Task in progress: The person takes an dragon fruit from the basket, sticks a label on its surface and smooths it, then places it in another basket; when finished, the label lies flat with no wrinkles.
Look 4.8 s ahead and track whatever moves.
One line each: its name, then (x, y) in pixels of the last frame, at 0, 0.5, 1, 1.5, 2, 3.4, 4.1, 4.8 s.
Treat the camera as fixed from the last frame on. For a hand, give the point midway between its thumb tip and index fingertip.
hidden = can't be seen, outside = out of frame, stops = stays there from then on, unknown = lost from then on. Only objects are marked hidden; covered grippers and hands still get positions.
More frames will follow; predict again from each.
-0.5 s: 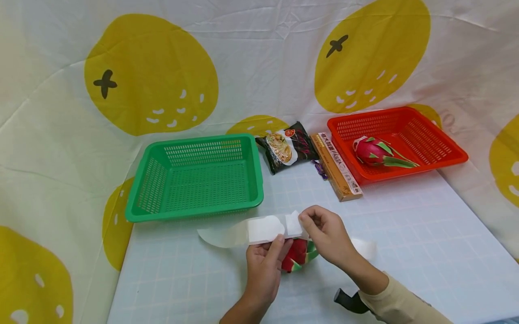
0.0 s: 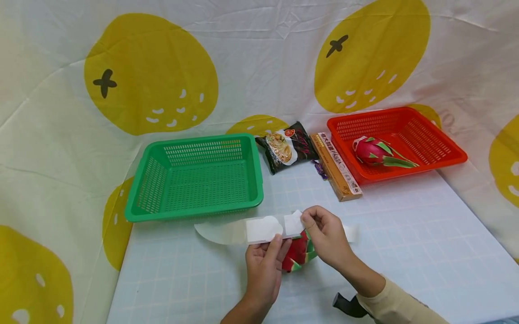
white strip of sticker labels: (279, 229) (278, 225) (280, 226) (282, 235) (279, 240) (283, 238) (283, 238) (277, 237)
left hand: (275, 232) (273, 230) (281, 235) (282, 244) (281, 238) (282, 246) (280, 246) (278, 237)
right hand: (301, 219) (298, 220) (287, 240) (291, 233) (279, 250) (293, 228) (296, 222) unknown

